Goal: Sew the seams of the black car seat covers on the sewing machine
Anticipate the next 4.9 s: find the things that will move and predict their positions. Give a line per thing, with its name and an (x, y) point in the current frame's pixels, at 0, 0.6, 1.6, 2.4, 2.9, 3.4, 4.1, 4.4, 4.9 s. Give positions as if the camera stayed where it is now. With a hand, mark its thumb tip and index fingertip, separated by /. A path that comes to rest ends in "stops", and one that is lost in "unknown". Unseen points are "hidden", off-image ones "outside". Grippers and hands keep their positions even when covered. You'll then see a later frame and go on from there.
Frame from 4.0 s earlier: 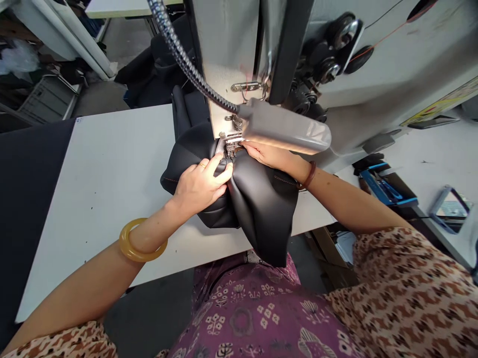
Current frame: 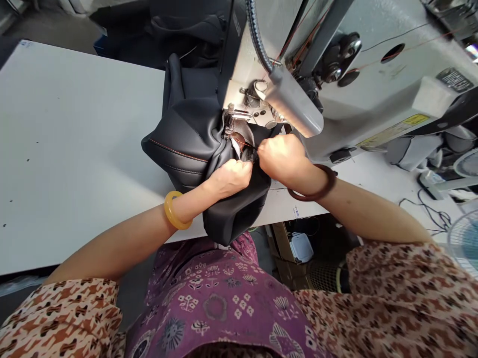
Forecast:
black car seat cover: (209, 167) (213, 165) (216, 170) (217, 168) (217, 172) (221, 171) (222, 166) (220, 166) (218, 164)
blue thread snips: (254, 148) (291, 165) hidden hidden hidden (292, 179) stops
left hand: (246, 172)/(243, 173) (255, 165)/(252, 156) (204, 199)/(213, 197) (195, 170)/(226, 154) (198, 166)/(222, 150) (199, 163)/(221, 149) (198, 161)/(221, 151) (196, 159)/(221, 153) (187, 146)/(216, 146)
right hand: (267, 153)/(265, 160) (287, 169)/(293, 167) (264, 130)/(254, 128) (258, 168)/(239, 165) (241, 158)/(241, 166) (247, 156)/(247, 161) (265, 153)/(242, 152) (239, 157)/(236, 164) (243, 151)/(239, 158)

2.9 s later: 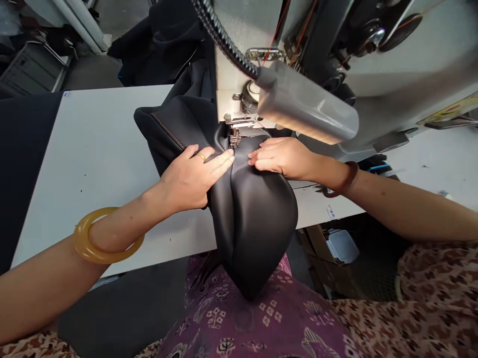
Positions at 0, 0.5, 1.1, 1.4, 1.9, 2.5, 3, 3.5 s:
black car seat cover: (230, 184) (234, 183) (233, 177) (231, 178) (230, 175) (228, 171) stops
left hand: (210, 182)/(232, 160) (210, 178)/(231, 158) (209, 175)/(232, 160) (206, 175)/(231, 163) (196, 162)/(226, 156) (190, 154)/(220, 147) (212, 178)/(231, 178) (214, 174)/(232, 165)
right hand: (253, 166)/(256, 173) (260, 163)/(261, 168) (281, 156)/(254, 159) (251, 166)/(250, 172) (255, 157)/(252, 165) (258, 147)/(245, 145) (263, 161)/(256, 172) (253, 148)/(250, 156)

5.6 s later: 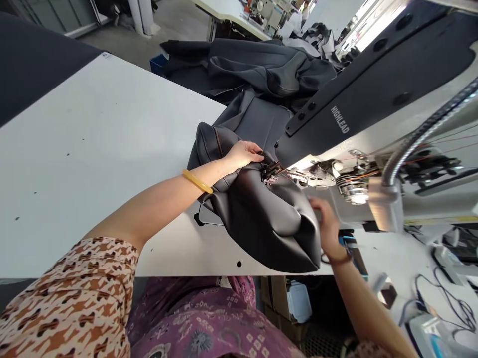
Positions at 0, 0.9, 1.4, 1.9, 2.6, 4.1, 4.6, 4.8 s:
black car seat cover: (254, 194) (255, 195) (255, 195) (255, 195) (268, 197) (278, 207) (268, 203) (268, 197)
blue thread snips: hidden (325, 217) hidden hidden (314, 250) stops
left hand: (264, 160)/(265, 157) (264, 149)/(265, 148) (265, 150)/(269, 149) (210, 206)/(203, 212) (268, 240)/(277, 227) unknown
right hand: (307, 210)/(304, 207) (325, 222)/(321, 225) (275, 175)/(275, 174) unknown

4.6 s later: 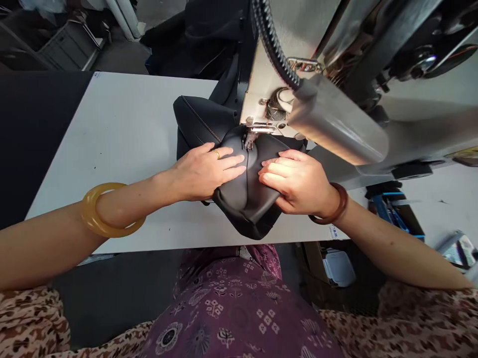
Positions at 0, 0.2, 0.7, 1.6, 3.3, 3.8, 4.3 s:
black car seat cover: (235, 171) (237, 164) (234, 159) (235, 159) (231, 157) (222, 155) (231, 154)
left hand: (222, 175)/(241, 170) (222, 166)/(240, 160) (221, 158)/(236, 159) (223, 163)/(237, 161) unknown
right hand: (272, 186)/(265, 184) (273, 172)/(266, 174) (271, 161)/(258, 158) (266, 165)/(254, 158) (246, 207)/(247, 188) (249, 195)/(247, 177) (253, 192)/(246, 176)

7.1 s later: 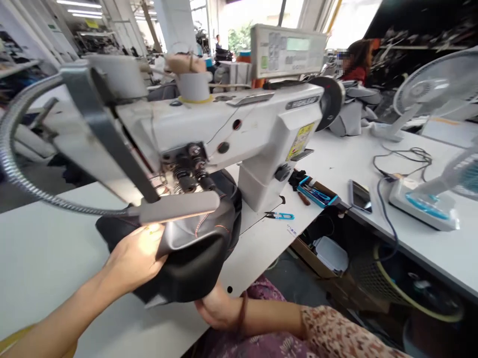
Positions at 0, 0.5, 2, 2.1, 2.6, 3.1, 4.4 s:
black car seat cover: (183, 249) (171, 247) (174, 249) (175, 250) (173, 251) (181, 241) (139, 237)
left hand: (165, 238)/(172, 240) (175, 250)/(181, 236) (179, 234)/(172, 236) (176, 238)/(179, 232) (174, 238)/(184, 233) (131, 220)/(122, 230) (171, 240)/(179, 234)
right hand: (173, 278)/(157, 280) (183, 248)/(189, 248) (192, 233)/(193, 230) (196, 232)/(195, 230) (200, 224)/(193, 220) (206, 222)/(190, 219) (199, 232)/(190, 224)

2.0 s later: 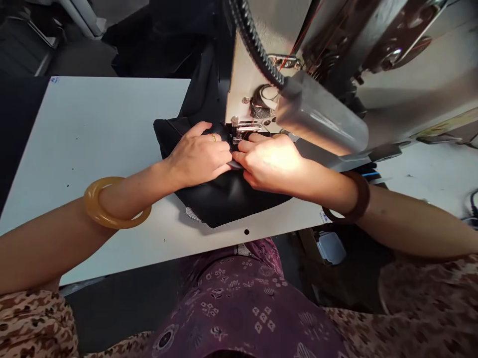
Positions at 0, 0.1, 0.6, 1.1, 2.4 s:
black car seat cover: (220, 174) (221, 176) (218, 176) (221, 171) (190, 146)
left hand: (230, 161)/(219, 161) (226, 164)/(227, 160) (225, 163)/(231, 163) (177, 127)/(166, 134) (222, 164)/(227, 162)
right hand: (245, 167)/(242, 164) (250, 168)/(244, 166) (255, 162)/(243, 155) (258, 163)/(241, 153) (249, 169)/(238, 157)

